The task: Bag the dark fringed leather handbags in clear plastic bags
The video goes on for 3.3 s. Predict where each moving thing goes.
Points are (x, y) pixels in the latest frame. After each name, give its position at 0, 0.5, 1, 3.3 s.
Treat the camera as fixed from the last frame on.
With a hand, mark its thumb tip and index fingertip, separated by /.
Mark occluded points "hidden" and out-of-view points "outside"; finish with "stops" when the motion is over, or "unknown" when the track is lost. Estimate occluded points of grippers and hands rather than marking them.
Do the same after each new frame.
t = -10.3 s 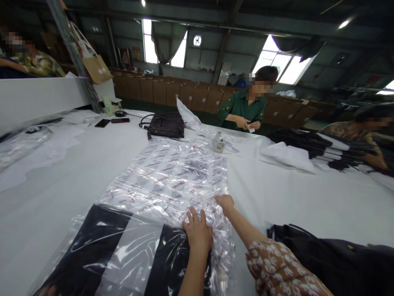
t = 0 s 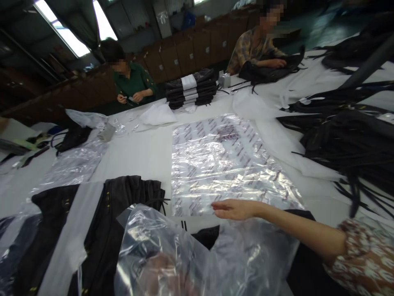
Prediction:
clear plastic bag with printed text: hidden (190, 259) (205, 248) (241, 219)
right hand: (217, 217)/(214, 216) (207, 242)/(205, 250) (219, 221)/(226, 222) (261, 191)/(266, 189)

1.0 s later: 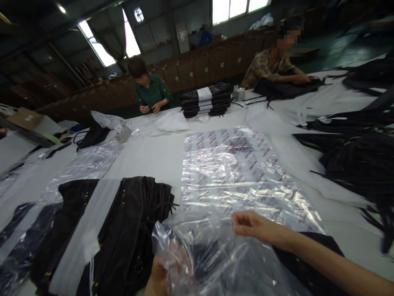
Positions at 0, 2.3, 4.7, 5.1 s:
clear plastic bag with printed text: (219, 259) (254, 235) (244, 230) (249, 205)
right hand: (235, 233)/(240, 235) (276, 209)/(280, 208) (280, 152)/(284, 150) (279, 90)/(296, 92)

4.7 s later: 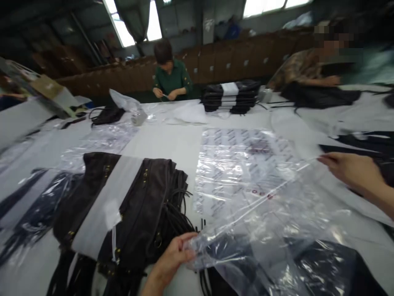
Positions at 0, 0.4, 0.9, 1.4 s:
clear plastic bag with printed text: (274, 230) (292, 207) (271, 164) (256, 177)
left hand: (197, 251)/(198, 236) (201, 222)/(197, 218) (206, 187)/(204, 188) (205, 189)/(206, 190)
right hand: (321, 160)/(326, 158) (355, 89)/(371, 95) (267, 172)/(266, 159) (268, 215)/(257, 211)

